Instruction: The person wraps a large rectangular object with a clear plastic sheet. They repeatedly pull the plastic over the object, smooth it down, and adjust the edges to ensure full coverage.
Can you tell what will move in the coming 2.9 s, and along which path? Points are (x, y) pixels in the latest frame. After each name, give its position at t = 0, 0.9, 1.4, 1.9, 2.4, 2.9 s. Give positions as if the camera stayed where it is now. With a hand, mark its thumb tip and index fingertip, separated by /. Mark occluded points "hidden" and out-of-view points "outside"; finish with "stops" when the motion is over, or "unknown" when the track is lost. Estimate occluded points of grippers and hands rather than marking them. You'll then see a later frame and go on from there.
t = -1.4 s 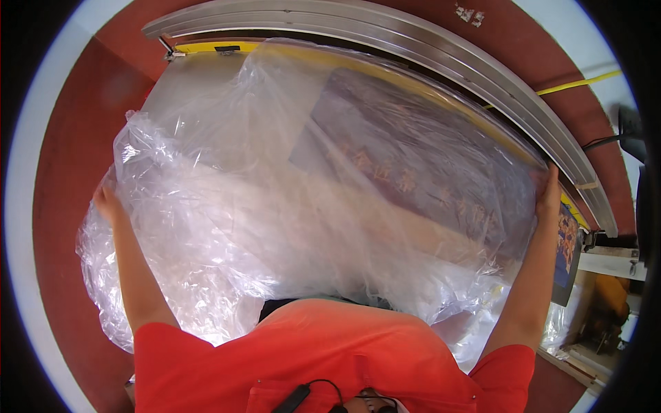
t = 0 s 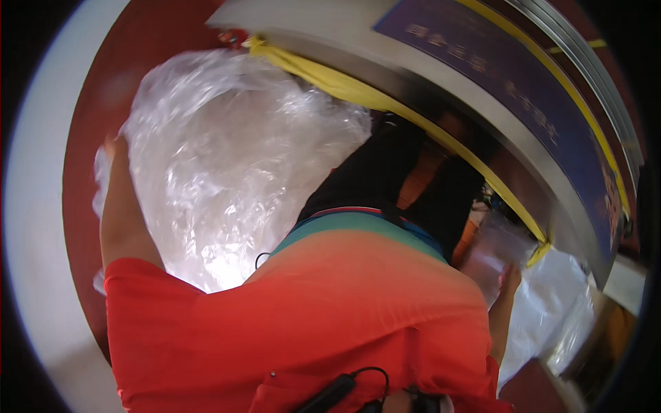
clear plastic sheet: (227, 165) (371, 85) stops
clear plastic sheet: (532, 305) (508, 303) (541, 295) (524, 268) (576, 172) (555, 106)
left hand: (121, 132)/(112, 132) (574, 141)/(582, 132) (567, 194)/(576, 181) (438, 216)/(440, 200) outside outside
right hand: (514, 262)/(508, 267) (520, 290)/(523, 285) (509, 247)/(511, 242) (541, 322)/(550, 317) (603, 231)/(613, 226) (598, 212)/(609, 211)

